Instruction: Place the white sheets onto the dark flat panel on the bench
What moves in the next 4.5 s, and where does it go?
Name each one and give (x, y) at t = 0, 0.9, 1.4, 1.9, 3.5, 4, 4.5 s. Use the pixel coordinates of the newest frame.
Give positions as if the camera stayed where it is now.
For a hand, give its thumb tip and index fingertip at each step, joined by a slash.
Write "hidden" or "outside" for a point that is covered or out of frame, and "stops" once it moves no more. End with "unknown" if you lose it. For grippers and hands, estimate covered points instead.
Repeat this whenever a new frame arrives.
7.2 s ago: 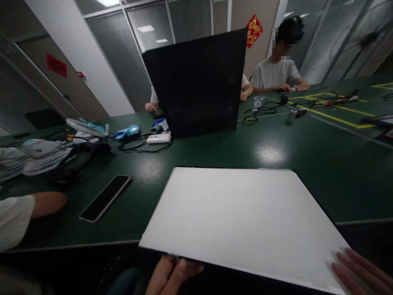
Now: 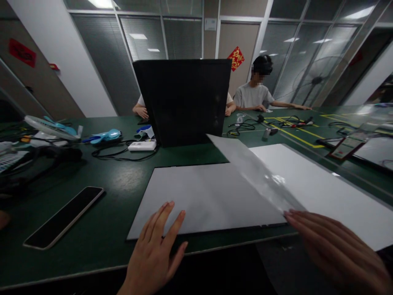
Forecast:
opaque white sheet: (319, 187) (319, 187) (319, 187) (319, 187) (319, 187) (280, 181) (255, 177)
translucent white film sheet: (258, 176) (202, 196) (197, 197) (197, 197) hidden hidden hidden
translucent white film sheet: (316, 187) (316, 187) (292, 188) (265, 189) (200, 196) stops
left hand: (178, 236)/(184, 213) (181, 241)/(188, 223) (181, 241)/(187, 225) (180, 243)/(188, 225) (178, 233)/(174, 210) (178, 230)/(172, 209) (178, 231)/(170, 203)
right hand: (306, 241)/(293, 222) (283, 228)/(278, 207) unknown

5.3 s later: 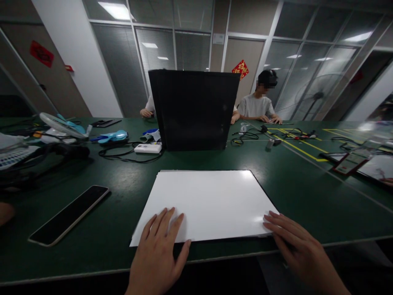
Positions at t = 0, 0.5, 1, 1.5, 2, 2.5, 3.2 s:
opaque white sheet: (206, 202) (207, 203) (214, 202) (214, 202) (208, 203) (213, 198) (205, 198)
left hand: (183, 239)/(183, 216) (185, 240)/(185, 212) (153, 239)/(155, 218) (154, 233)/(151, 214) (166, 181)/(162, 173) (171, 180)/(171, 171) (172, 178)/(169, 173)
right hand: (274, 236)/(263, 224) (273, 241)/(263, 224) (277, 237)/(277, 214) (278, 240)/(279, 217) (266, 217)/(265, 198) (269, 229)/(269, 203) (264, 235)/(264, 206)

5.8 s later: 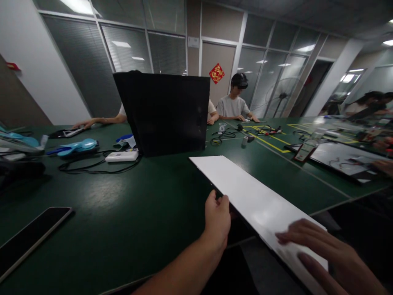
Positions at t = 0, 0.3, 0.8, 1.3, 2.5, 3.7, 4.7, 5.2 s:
dark flat panel: hidden hidden hidden (242, 216) hidden hidden (171, 208) (171, 208)
opaque white sheet: (252, 197) (257, 188) (255, 186) (258, 179) (277, 178) (287, 193) (222, 201) (181, 206)
left hand: (229, 194)/(228, 191) (233, 184)/(230, 184) (231, 186)/(229, 186) (230, 190)/(230, 192) unknown
right hand: (294, 260)/(277, 232) (260, 228)/(246, 199) (253, 220)/(241, 197) (248, 210)/(240, 191) (262, 193)/(257, 180) (296, 253)/(284, 221) unknown

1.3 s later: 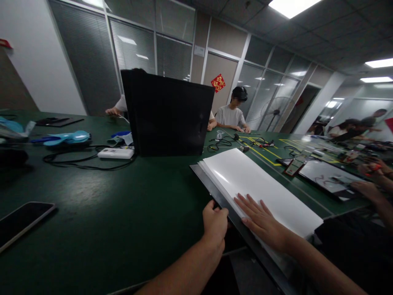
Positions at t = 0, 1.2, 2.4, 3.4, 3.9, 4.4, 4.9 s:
dark flat panel: (236, 225) hidden hidden (167, 213) stops
opaque white sheet: (255, 190) (270, 190) (279, 206) (219, 209) (178, 211) (170, 213) (168, 212)
right hand: (242, 219)/(235, 200) (255, 203)/(251, 190) (284, 266)/(275, 233) unknown

